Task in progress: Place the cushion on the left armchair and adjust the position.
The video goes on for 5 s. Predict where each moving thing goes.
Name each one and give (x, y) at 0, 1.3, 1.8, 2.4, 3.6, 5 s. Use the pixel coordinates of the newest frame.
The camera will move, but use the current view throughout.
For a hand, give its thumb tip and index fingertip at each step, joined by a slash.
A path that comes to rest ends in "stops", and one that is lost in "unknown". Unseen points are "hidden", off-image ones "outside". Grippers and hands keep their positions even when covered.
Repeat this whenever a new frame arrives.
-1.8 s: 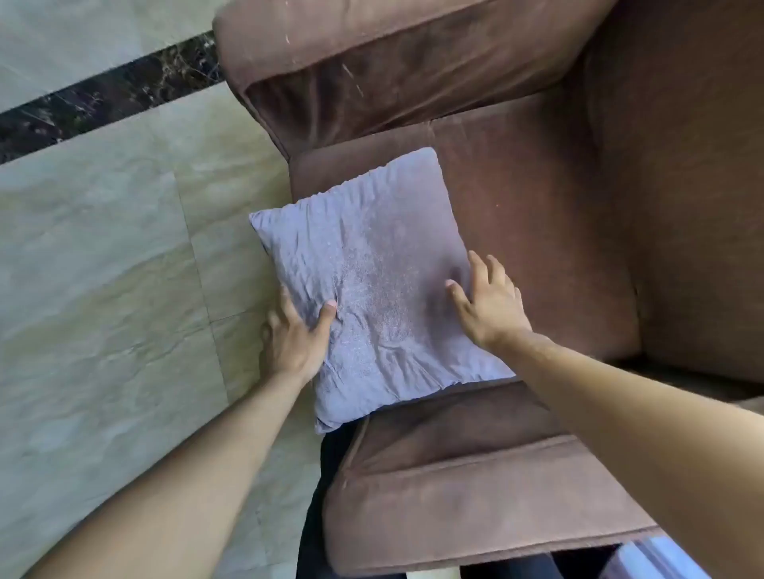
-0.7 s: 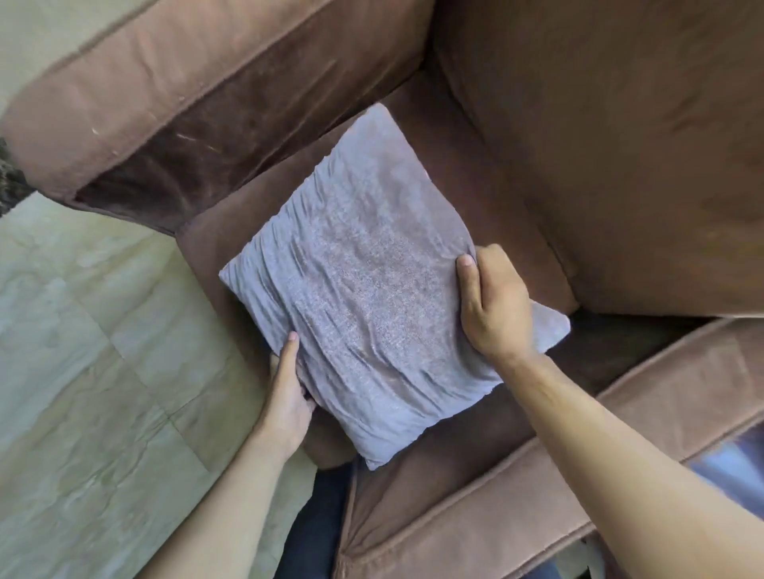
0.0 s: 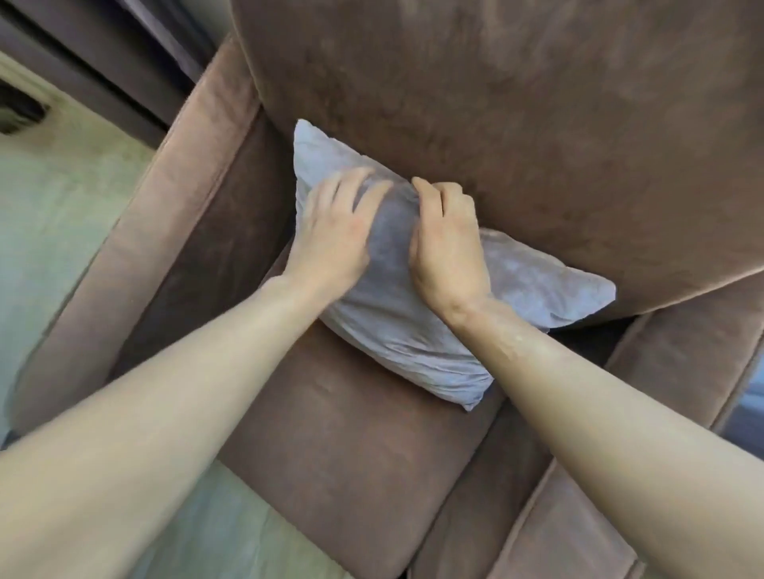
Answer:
wrinkled lavender velvet cushion: (400, 281) (409, 262) (410, 261) (414, 268) (411, 298) (393, 281)
left hand: (348, 227)/(373, 182) (573, 286)/(570, 268) (588, 237)/(577, 254) (601, 290)/(586, 283) (298, 304)/(307, 312) (278, 315)/(297, 321)
right hand: (432, 221)/(426, 175) (488, 386)/(495, 377) (467, 415)/(461, 405) (524, 371)/(523, 355) (320, 178)/(326, 139) (310, 154)/(324, 151)

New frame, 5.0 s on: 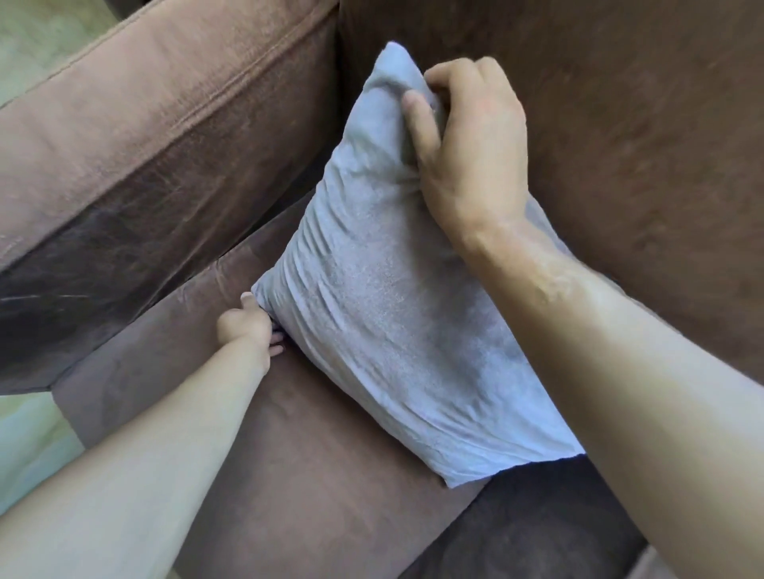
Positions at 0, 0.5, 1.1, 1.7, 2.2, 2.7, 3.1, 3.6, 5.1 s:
wrinkled lavender velvet cushion: (430, 304) (449, 294) (480, 326) (522, 342) (535, 342) (501, 330) (497, 325) (495, 315) outside
left hand: (249, 297)/(270, 312) (353, 396)/(355, 373) (439, 281)/(425, 223) (436, 155)/(462, 143) (414, 90)/(424, 83) (379, 137)/(349, 61) (452, 201)/(445, 124) (731, 437)/(724, 391) outside
right hand: (420, 88)/(431, 96) (582, 250)/(574, 262) (507, 269)/(534, 221) (713, 397)/(698, 356) outside (604, 422)/(657, 357) (586, 391)/(619, 335) (484, 477)/(483, 468) outside

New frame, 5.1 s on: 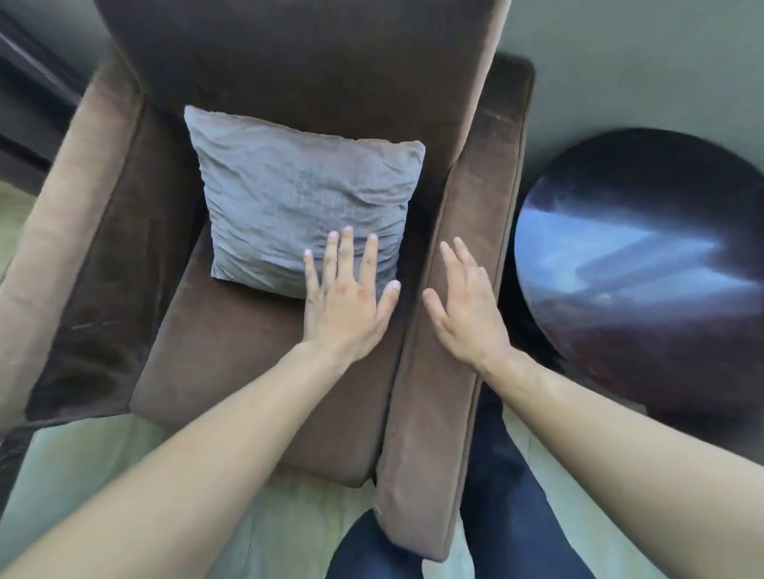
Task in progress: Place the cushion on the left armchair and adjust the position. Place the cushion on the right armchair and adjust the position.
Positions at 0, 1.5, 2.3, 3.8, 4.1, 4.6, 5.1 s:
left hand: (398, 289)/(373, 243) outside outside outside outside outside outside
right hand: (434, 294)/(455, 249) outside outside outside outside outside outside

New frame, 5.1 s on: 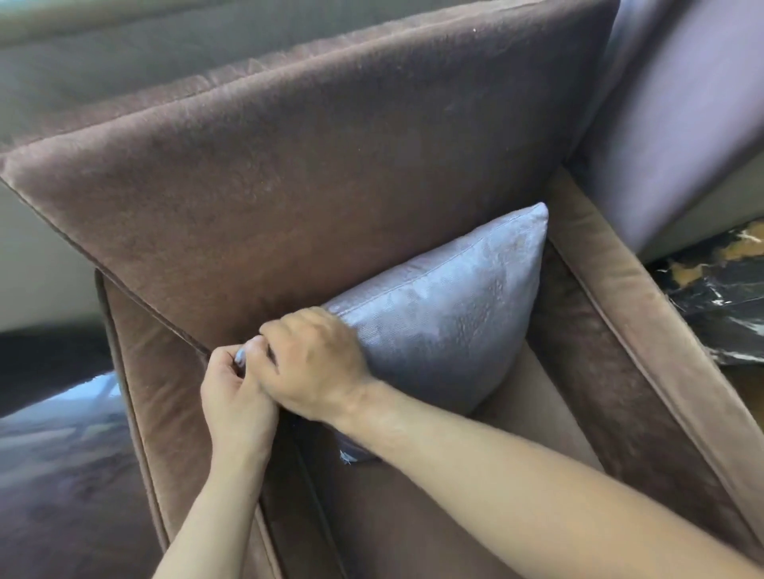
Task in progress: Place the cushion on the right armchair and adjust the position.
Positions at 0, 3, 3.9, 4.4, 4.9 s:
smooth lavender velvet cushion: (420, 334) (422, 340) (464, 344) (455, 341) (430, 337)
left hand: (259, 344)/(260, 360) (541, 244)/(521, 202) (530, 216)/(515, 220) (457, 289)/(433, 284) (418, 310)/(379, 277)
right hand: (277, 346)/(294, 365) (511, 376)/(503, 377) unknown

